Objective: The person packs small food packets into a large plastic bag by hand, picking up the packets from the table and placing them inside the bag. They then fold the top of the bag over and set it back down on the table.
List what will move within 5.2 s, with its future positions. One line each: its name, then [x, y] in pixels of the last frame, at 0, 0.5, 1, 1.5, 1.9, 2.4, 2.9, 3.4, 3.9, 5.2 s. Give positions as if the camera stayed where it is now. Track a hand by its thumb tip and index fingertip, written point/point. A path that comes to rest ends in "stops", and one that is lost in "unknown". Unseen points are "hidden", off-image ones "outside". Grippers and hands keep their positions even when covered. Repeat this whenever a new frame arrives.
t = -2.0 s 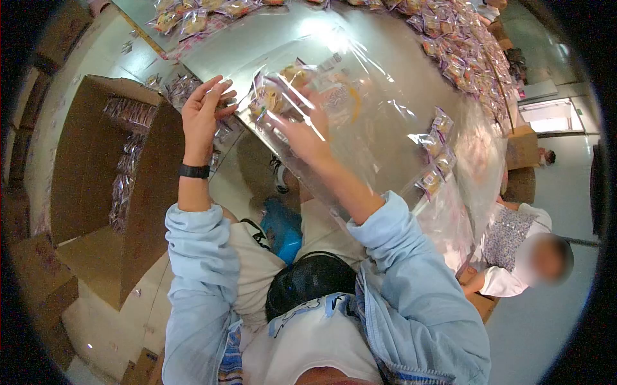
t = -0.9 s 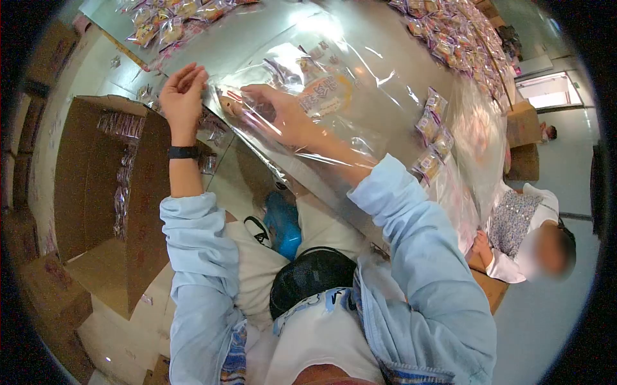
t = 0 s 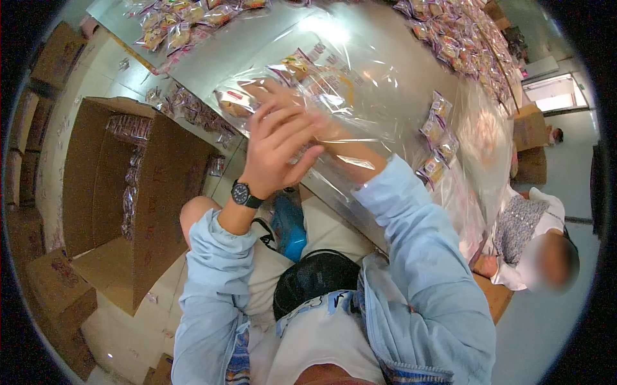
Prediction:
large clear printed plastic bag: [328, 111] [332, 113] [324, 106] [319, 104] [309, 103] [250, 135] [231, 149] [263, 104] [281, 97] [310, 119]
purple-edged pastry packet: [234, 101] [247, 98] [243, 102] [235, 111] [218, 114] [158, 153] [148, 169] [187, 129] [205, 111] [215, 120]
purple-edged pastry packet: [292, 69] [291, 63] [258, 77] [246, 85] [238, 94] [168, 125] [152, 146] [199, 108] [224, 94] [239, 103]
left hand: [310, 140]/[312, 129] [228, 101]/[203, 94] [231, 101]/[207, 92] [221, 98]/[198, 92] [208, 101]/[199, 95] [146, 139]/[131, 124] [144, 151]/[124, 139] [181, 115]/[151, 115] [200, 78]/[163, 73] [192, 109]/[181, 97]
right hand: [261, 111]/[240, 86] [283, 72]/[310, 62] [271, 80]/[276, 66] [257, 111]/[262, 77] [242, 125]/[229, 98] [185, 160]/[162, 146] [181, 160]/[157, 147] [218, 117]/[205, 101] [227, 100]/[233, 72] [252, 99]/[253, 85]

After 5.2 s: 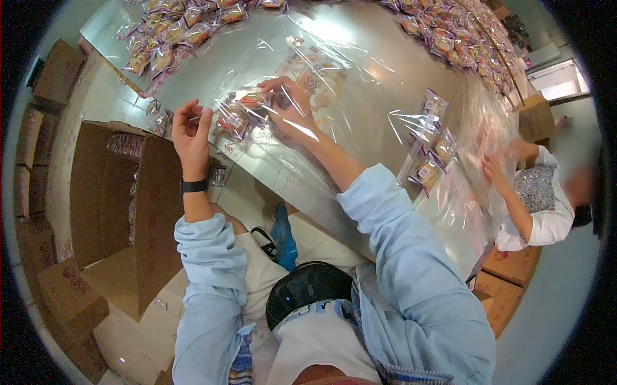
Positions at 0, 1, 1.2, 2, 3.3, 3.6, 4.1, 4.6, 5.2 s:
large clear printed plastic bag: [318, 116] [313, 124] [306, 125] [286, 126] [300, 156] [313, 170] [302, 193] [297, 164] [301, 147]
purple-edged pastry packet: [231, 120] [226, 129] [222, 122] [211, 128] [206, 126] stops
purple-edged pastry packet: [253, 104] [235, 104] [228, 101] [226, 109] stops
left hand: [210, 111]/[198, 101] [206, 119]/[202, 111] [201, 116]/[199, 112] [188, 115]/[180, 113] [361, 240]/[363, 219] [340, 235]/[355, 221] [231, 294]/[240, 279] [305, 119]/[298, 100] [301, 102]/[294, 85]
right hand: [264, 100]/[264, 87] [254, 125]/[236, 99] [244, 109]/[235, 87] [234, 137]/[234, 92] [322, 172]/[318, 144] [365, 178]/[361, 157] [348, 170]/[347, 163] [355, 174]/[355, 164] [342, 238]/[339, 220]

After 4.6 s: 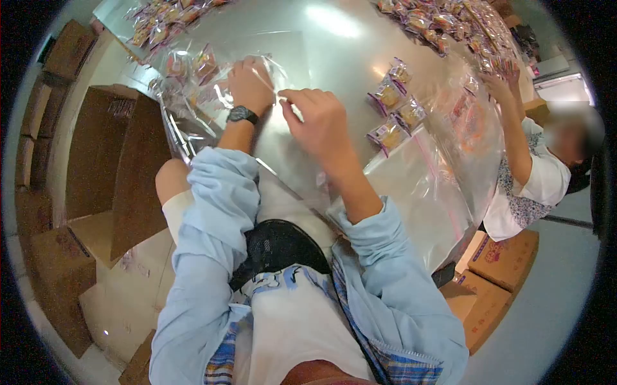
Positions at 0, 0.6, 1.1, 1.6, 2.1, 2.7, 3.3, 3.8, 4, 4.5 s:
large clear printed plastic bag: [246, 106] [248, 96] [233, 103] [227, 102] [235, 111] [237, 109] [233, 106] [241, 95] [246, 93] [242, 99]
purple-edged pastry packet: [175, 65] [175, 65] [175, 65] [175, 65] [182, 60] [191, 52] [196, 49] [190, 61] [194, 60] [185, 63]
purple-edged pastry packet: [204, 65] [204, 65] [197, 64] [190, 64] [196, 72] [202, 64] [197, 63] [196, 70] stops
left hand: [265, 75]/[260, 59] [262, 61]/[258, 47] [228, 74]/[217, 56] [209, 68]/[204, 49] [211, 65]/[174, 69] [220, 60]/[182, 61] [207, 62]/[181, 54] [209, 56]/[186, 62] [212, 59]/[203, 66] [220, 71]/[211, 61]
right hand: [286, 107]/[284, 96] [278, 172]/[273, 152] [259, 121]/[256, 88] [240, 81]/[243, 61] [243, 87]/[243, 78] [231, 81]/[246, 61] [238, 86]/[241, 69] [241, 98]/[243, 76] [237, 111]/[240, 86] [244, 141]/[246, 108]

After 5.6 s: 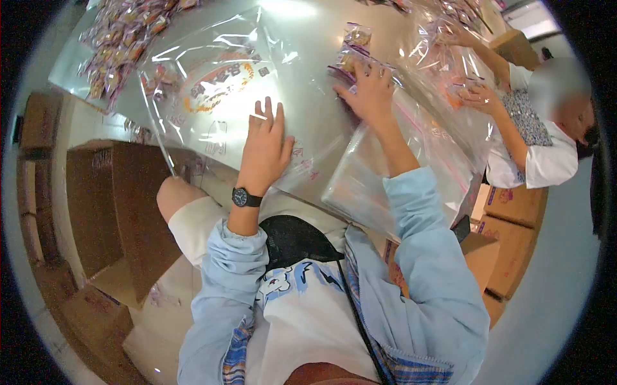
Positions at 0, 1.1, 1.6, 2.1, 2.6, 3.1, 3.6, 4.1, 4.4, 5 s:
large clear printed plastic bag: [227, 104] [216, 114] stops
bunch of four pastry packets: [362, 63] [339, 135] [322, 146] [324, 155] [323, 160] [292, 180] [280, 192] [281, 199] [280, 197] [288, 187]
left hand: [288, 137]/[279, 106] [303, 191]/[269, 141] [251, 160]/[271, 154] [265, 185]/[277, 149] [247, 198]/[275, 161] [251, 202]/[254, 161] [256, 198]/[243, 171] [246, 199]/[235, 174] [243, 201]/[228, 173] [255, 200]/[245, 166]
right hand: [337, 88]/[354, 59] [361, 147]/[359, 124] [384, 148]/[359, 134] [377, 160]/[355, 132] [383, 178]/[380, 132] [353, 201]/[357, 159] [340, 215]/[328, 165] [342, 228]/[330, 176] [340, 229]/[331, 176] [328, 227]/[325, 160]

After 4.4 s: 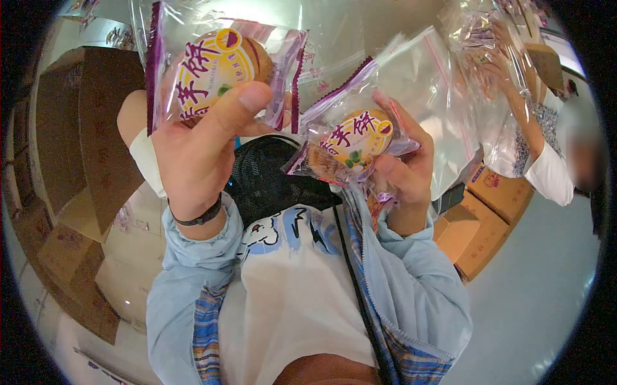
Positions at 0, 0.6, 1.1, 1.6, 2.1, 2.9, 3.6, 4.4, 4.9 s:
bunch of four pastry packets: [287, 108] [300, 98] [357, 108] outside outside outside stops
handful of purple-edged pastry packets: hidden hidden hidden hidden hidden hidden hidden [234, 174] [174, 144]
left hand: [252, 94]/[234, 50] [272, 97]/[261, 48] [354, 146]/[382, 78] [270, 125]/[275, 101] [187, 130]/[186, 124] [137, 133]/[135, 132] [142, 135]/[142, 133] [216, 76]/[221, 45] [154, 36]/[155, 22]
right hand: [378, 165]/[374, 93] [367, 158]/[370, 71] [381, 123]/[380, 68] outside outside unknown

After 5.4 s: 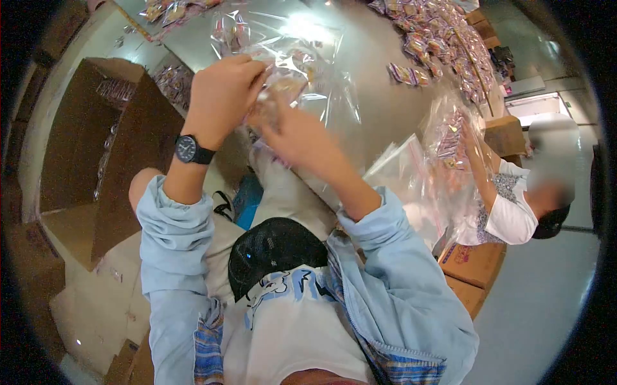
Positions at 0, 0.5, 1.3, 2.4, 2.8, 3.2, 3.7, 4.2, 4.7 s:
large clear printed plastic bag: [289, 82] [292, 89] [296, 95] [293, 93] [292, 93] [290, 88] [289, 89] [287, 85] [282, 82]
purple-edged pastry packet: [224, 35] [224, 35] [224, 35] [211, 48] [210, 47] [204, 49] [207, 48] [198, 56] [194, 53]
purple-edged pastry packet: [240, 32] [240, 32] [263, 40] [236, 27] [217, 27] [200, 31] [180, 28] stops
handful of purple-edged pastry packets: [284, 91] [299, 76] [291, 64] [247, 43] stops
purple-edged pastry packet: hidden hidden hidden [264, 34] [264, 34] [264, 34] [250, 28] [216, 31] [215, 29]
left hand: [266, 73]/[261, 69] [284, 84]/[284, 72] [207, 94]/[209, 88] [211, 69]/[202, 50] [211, 70]/[202, 50] [203, 73]/[194, 53] [204, 72]/[200, 56] [199, 70]/[180, 53] [196, 65]/[171, 52]
right hand: [260, 123]/[274, 98] [279, 87]/[296, 67] [257, 56]/[281, 38] [236, 56]/[237, 35] [232, 46]/[245, 25] [235, 51]/[236, 31] [258, 33]/[273, 24] [232, 47]/[238, 26] [232, 49]/[228, 21]

